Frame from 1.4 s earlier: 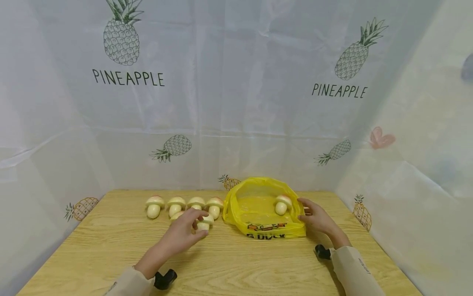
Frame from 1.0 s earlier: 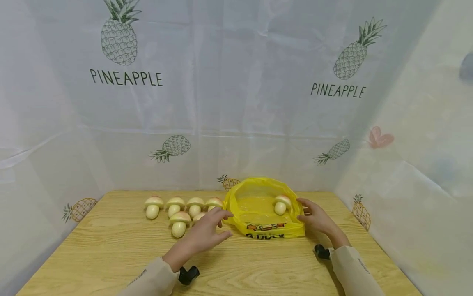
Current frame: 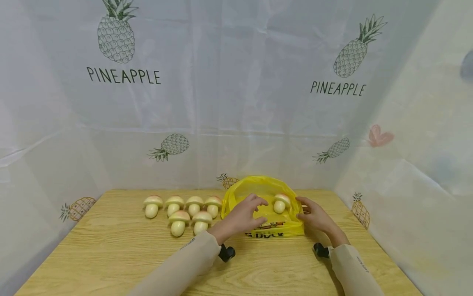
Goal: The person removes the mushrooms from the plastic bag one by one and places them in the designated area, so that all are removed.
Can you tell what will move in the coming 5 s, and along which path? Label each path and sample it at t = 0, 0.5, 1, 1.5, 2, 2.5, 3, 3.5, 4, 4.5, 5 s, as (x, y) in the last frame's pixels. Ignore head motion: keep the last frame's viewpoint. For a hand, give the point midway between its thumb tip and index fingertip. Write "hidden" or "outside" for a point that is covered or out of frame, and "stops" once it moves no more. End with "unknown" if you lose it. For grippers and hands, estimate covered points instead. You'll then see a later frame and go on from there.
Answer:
left hand: (270, 216) (281, 208) (284, 206) (287, 209) (288, 206) (288, 210) (287, 209) (287, 209) (286, 208) (282, 208) (278, 208)

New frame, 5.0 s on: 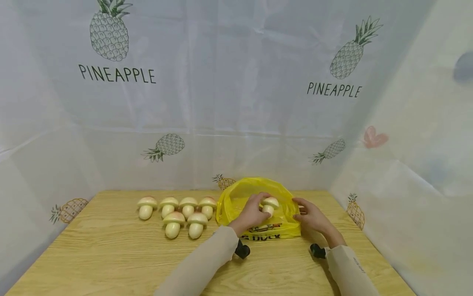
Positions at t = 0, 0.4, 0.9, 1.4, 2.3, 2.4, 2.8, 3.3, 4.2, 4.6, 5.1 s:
toy mushroom with pinkish cap: (269, 206) (265, 210) (256, 215) (239, 215) (205, 211) (199, 212) (181, 212) (157, 210) (148, 220) stops
left hand: (274, 209) (270, 212) (260, 218) (240, 218) (204, 214) (199, 214) (179, 215) (154, 214) (146, 223) (148, 225) (149, 225)

